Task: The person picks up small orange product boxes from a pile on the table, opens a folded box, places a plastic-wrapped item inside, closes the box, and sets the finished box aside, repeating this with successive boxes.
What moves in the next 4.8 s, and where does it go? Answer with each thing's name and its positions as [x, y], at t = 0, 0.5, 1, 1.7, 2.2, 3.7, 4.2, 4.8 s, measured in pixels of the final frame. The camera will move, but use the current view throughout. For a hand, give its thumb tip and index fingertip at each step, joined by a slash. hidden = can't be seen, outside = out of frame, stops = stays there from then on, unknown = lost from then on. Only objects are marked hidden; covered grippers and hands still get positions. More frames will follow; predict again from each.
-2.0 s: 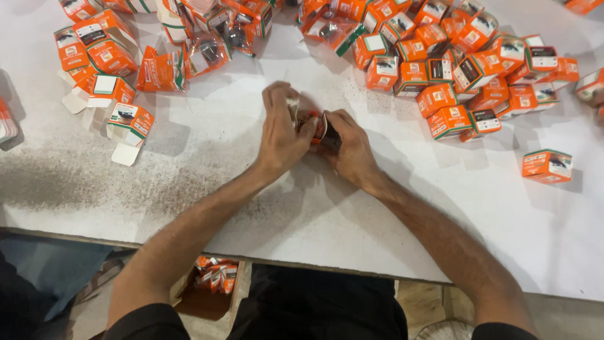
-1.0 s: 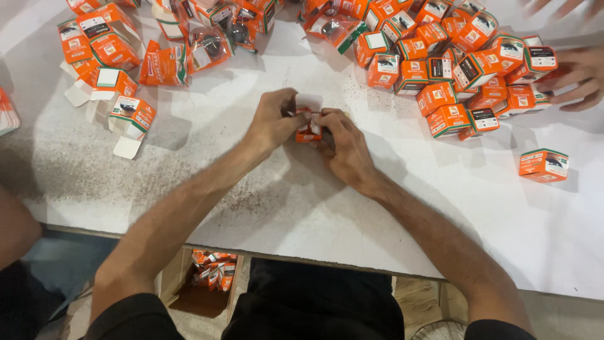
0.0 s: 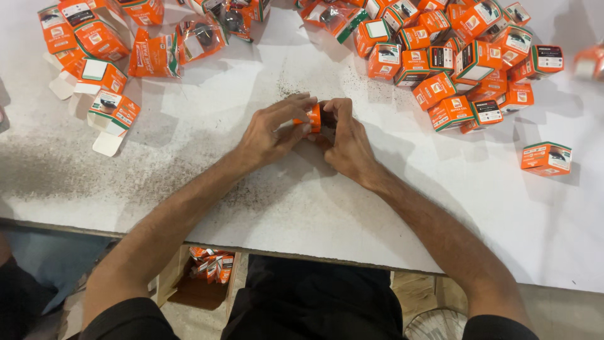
orange product box: [314, 118] [314, 116] [443, 10] [443, 10] [443, 10] [443, 10] hidden hidden
orange product box: [114, 111] [114, 111] [212, 119] [307, 123] [318, 129] [310, 125] [311, 129] [401, 30]
plastic-wrapped item: [155, 54] [155, 54] [155, 54] [207, 79] [304, 115] hidden hidden hidden
left hand: [305, 131]/[307, 120] [290, 132]/[298, 119] [210, 133]/[211, 114] [208, 94]/[217, 72] [300, 135]/[308, 112] [303, 136]/[311, 116] [300, 141]/[301, 134] [150, 86]/[102, 23]
right hand: [316, 136]/[329, 109] [329, 124]/[333, 85] [297, 150]/[310, 93] [306, 139]/[310, 115] [311, 142]/[312, 115] [316, 139]/[321, 112] [313, 140]/[318, 107] [328, 114]/[353, 68]

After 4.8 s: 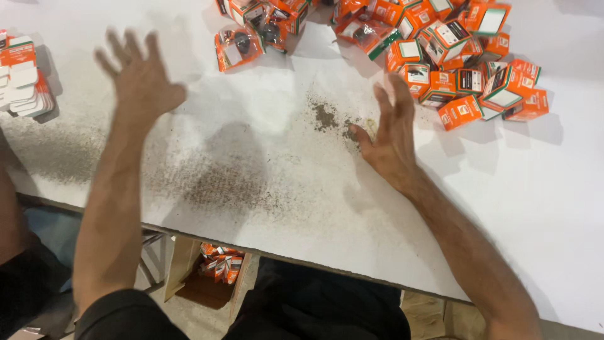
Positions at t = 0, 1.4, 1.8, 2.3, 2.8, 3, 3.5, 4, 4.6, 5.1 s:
orange product box: hidden [346, 139] [344, 136] [334, 128] [328, 130] [331, 131] [336, 130] [334, 126] hidden hidden
plastic-wrapped item: [239, 47] [337, 133] [340, 128] [333, 123] [327, 125] hidden hidden hidden hidden hidden
left hand: [185, 87]/[150, 26] [330, 143]/[334, 121] [336, 131]/[338, 122] [334, 125]/[337, 110] [320, 118]/[332, 118] [333, 119]/[336, 115] [327, 139]/[341, 122] [318, 144]/[332, 135] [314, 132]/[316, 104] [314, 139]/[318, 110]
right hand: [352, 126]/[382, 84] [338, 149]/[341, 124] [338, 149]/[339, 121] [336, 154]/[356, 106] [346, 146]/[348, 116] [343, 144]/[343, 118] [339, 145]/[356, 127] [331, 152]/[343, 108] [410, 68]/[436, 26] [376, 8]/outside

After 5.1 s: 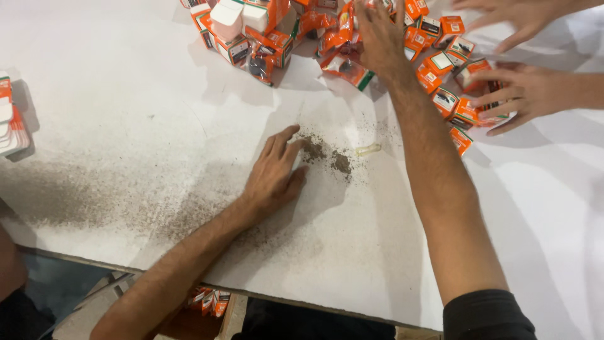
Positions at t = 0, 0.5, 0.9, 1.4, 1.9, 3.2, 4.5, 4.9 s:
orange product box: [370, 24] [379, 71] [360, 113] [352, 146] [338, 156] [327, 146] [342, 150] [441, 69]
plastic-wrapped item: [346, 69] [346, 69] [336, 86] [333, 132] [331, 142] [326, 139] hidden hidden
left hand: [303, 169]/[305, 141] [312, 124]/[343, 90] [334, 107]/[347, 86] [317, 142]/[326, 128] [332, 153]/[334, 134] [313, 125]/[325, 125] [327, 161]/[336, 148] [324, 155]/[332, 138]
right hand: [358, 43]/outside [384, 51]/[373, 31] [364, 128]/[358, 111] [338, 159]/[343, 143] [330, 162]/[332, 129] [335, 161]/[331, 132] [330, 164]/[338, 122] [370, 127]/[409, 88]

